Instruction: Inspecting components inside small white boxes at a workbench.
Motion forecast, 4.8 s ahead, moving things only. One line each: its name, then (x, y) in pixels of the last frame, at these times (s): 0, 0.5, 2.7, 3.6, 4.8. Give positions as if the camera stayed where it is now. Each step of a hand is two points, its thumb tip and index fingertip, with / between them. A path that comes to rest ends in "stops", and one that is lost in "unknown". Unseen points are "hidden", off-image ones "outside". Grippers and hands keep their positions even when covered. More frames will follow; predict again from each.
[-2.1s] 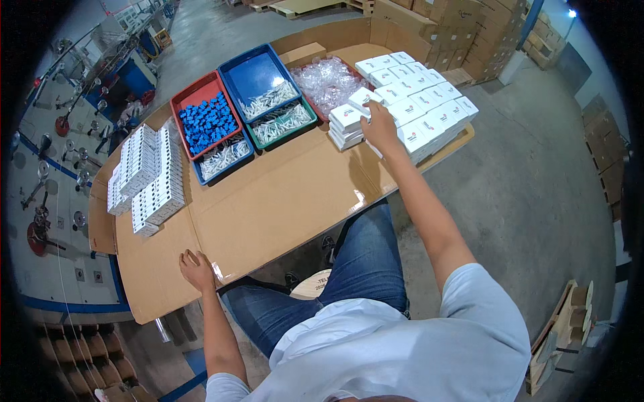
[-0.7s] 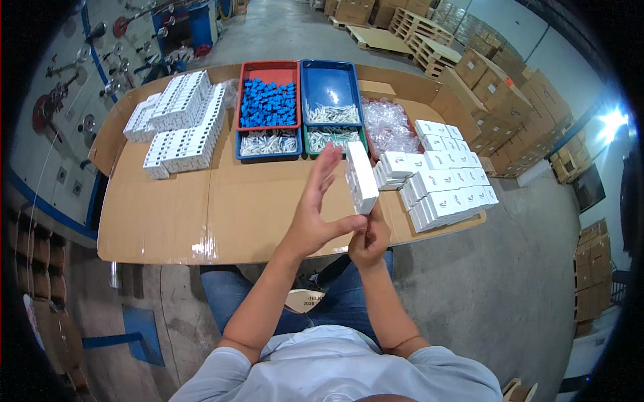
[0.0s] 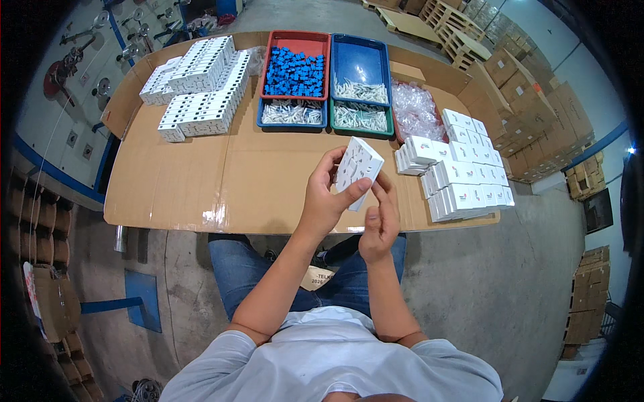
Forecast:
small white box: (358, 171) (365, 185) (355, 199) (348, 197) (343, 194)
left hand: (371, 184)/(352, 150) (367, 189)/(365, 166) (353, 202)/(352, 178) (328, 185)/(339, 172) (343, 193)/(341, 177)
right hand: (371, 207)/(372, 176) (375, 186)/(378, 158) (361, 241)/(359, 177) (345, 228)/(350, 176) (345, 224)/(342, 176)

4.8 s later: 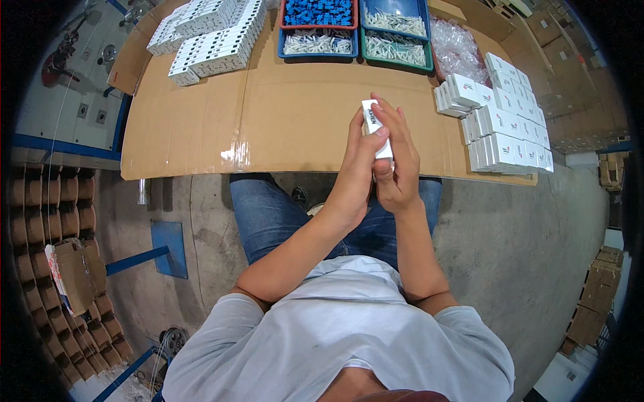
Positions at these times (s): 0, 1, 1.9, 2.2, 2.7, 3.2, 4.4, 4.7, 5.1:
small white box: (376, 129) (379, 130) (377, 135) (375, 136) (367, 140) (344, 150) (365, 114) (358, 87) (337, 94)
left hand: (377, 127)/(374, 109) (377, 141)/(372, 120) (376, 149)/(370, 123) (375, 149)/(369, 123) (352, 138)/(372, 131) (313, 134)/(358, 135) (346, 98)/(375, 91) (339, 77)/(366, 72) (328, 95)/(343, 82)
right hand: (379, 165)/(375, 107) (382, 167)/(378, 112) (386, 169)/(375, 121) (387, 168)/(374, 122) (388, 175)/(373, 112) (403, 160)/(394, 167) (352, 178)/(382, 97) (347, 154)/(361, 53) (335, 155)/(333, 69)

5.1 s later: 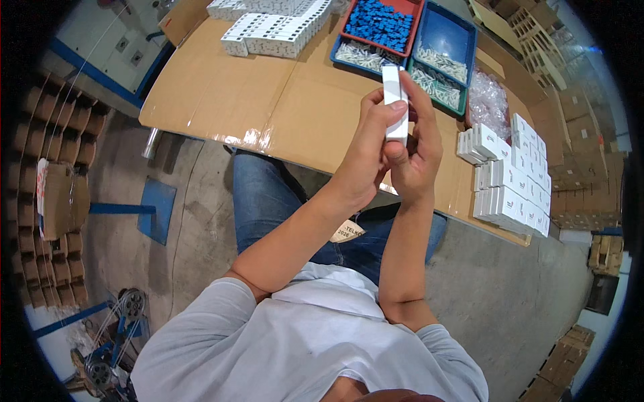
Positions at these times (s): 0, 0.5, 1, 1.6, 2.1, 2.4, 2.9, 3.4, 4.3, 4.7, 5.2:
small white box: (395, 104) (393, 110) (396, 109) (392, 108) (389, 109) (393, 119) (399, 108) (403, 110) (412, 110) (403, 121) (376, 118)
left hand: (388, 102)/(398, 97) (378, 112)/(393, 102) (385, 107)/(399, 101) (381, 108)/(396, 106) (369, 106)/(393, 110) (399, 126)/(381, 79) (381, 99)/(385, 82) (395, 105)/(418, 111) (404, 107)/(418, 100) (400, 109)/(400, 99) (352, 88)/(385, 97)
right hand: (385, 151)/(398, 82) (386, 159)/(392, 90) (393, 155)/(398, 90) (399, 150)/(393, 91) (401, 154)/(393, 88) (450, 126)/(417, 76) (386, 153)/(410, 83) (381, 157)/(407, 90) (422, 154)/(418, 88) (454, 134)/(407, 83) (395, 160)/(381, 94)

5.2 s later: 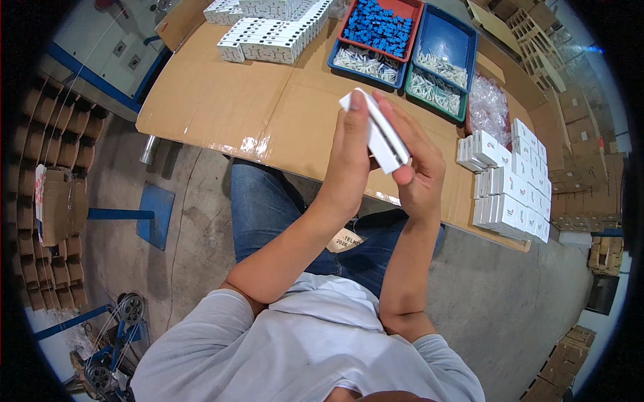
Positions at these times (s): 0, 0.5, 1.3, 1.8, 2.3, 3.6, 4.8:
small white box: (376, 131) (386, 129) (390, 136) (406, 128) (397, 129) (382, 134) (400, 148)
left hand: (352, 100)/(386, 107) (382, 117)/(399, 118) (398, 135)/(391, 97) (419, 169)/(389, 81) (384, 116)/(410, 118) (393, 133)/(363, 86) (397, 140)/(411, 134)
right hand: (395, 177)/(382, 106) (405, 175)/(399, 101) (442, 167)/(407, 104) (414, 144)/(420, 97) (374, 156)/(401, 99) (423, 138)/(385, 97) (407, 199)/(407, 108)

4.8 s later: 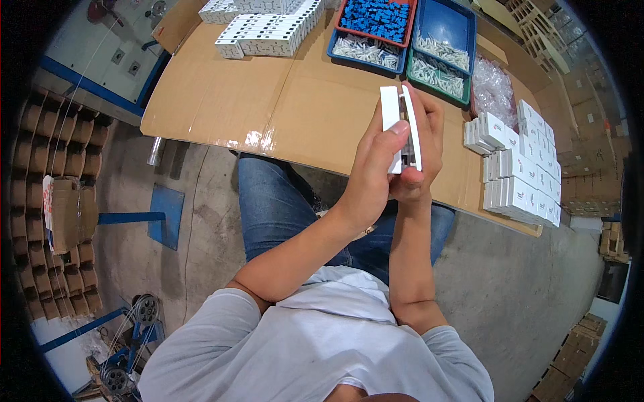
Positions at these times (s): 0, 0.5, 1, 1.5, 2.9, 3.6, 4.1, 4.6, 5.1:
small white box: (401, 129) (386, 119) (395, 110) (405, 117) (388, 114) (413, 120) (402, 118) (416, 128) (423, 167)
left hand: (397, 121)/(412, 114) (402, 128)/(373, 74) (378, 92)/(396, 95) (399, 111)/(417, 115) (377, 86)/(400, 100) (402, 110)/(425, 116) (412, 136)/(382, 78) (423, 161)/(396, 83) (428, 153)/(433, 139)
right hand: (411, 180)/(406, 89) (435, 156)/(407, 79) (377, 152)/(403, 82) (398, 160)/(406, 93) (387, 160)/(396, 86) (427, 166)/(420, 92) (444, 118)/(430, 115) (436, 115)/(422, 95) (467, 122)/(429, 137)

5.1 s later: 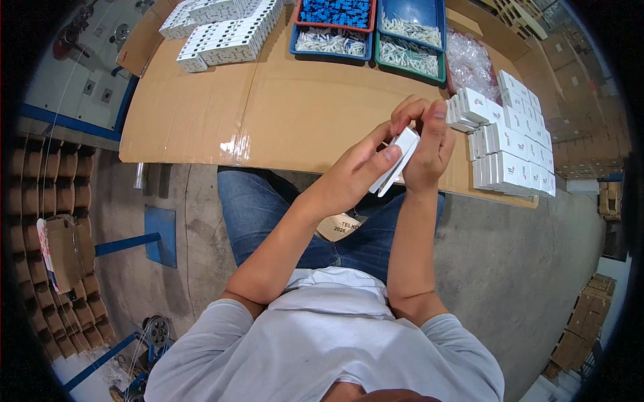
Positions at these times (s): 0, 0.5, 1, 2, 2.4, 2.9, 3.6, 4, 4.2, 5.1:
small white box: (395, 161) (379, 143) (369, 146) (338, 126) (339, 119) (333, 119) (332, 116) (329, 115) (329, 116) (352, 123)
left hand: (397, 146)/(405, 127) (377, 120)/(386, 118) (360, 121)/(374, 123) (311, 99)/(349, 108) (321, 97)/(351, 104) (324, 102)/(348, 107) (322, 110)/(351, 107) (319, 111)/(350, 105) (318, 112)/(348, 106) (371, 140)/(334, 81)
right hand: (438, 105)/(399, 127) (413, 100)/(375, 106) (390, 94)/(361, 120) (339, 137)/(345, 90) (336, 143)/(336, 98) (335, 143)/(334, 96) (335, 142)/(329, 101) (338, 133)/(329, 102) (339, 131)/(327, 103) (364, 111)/(348, 82)

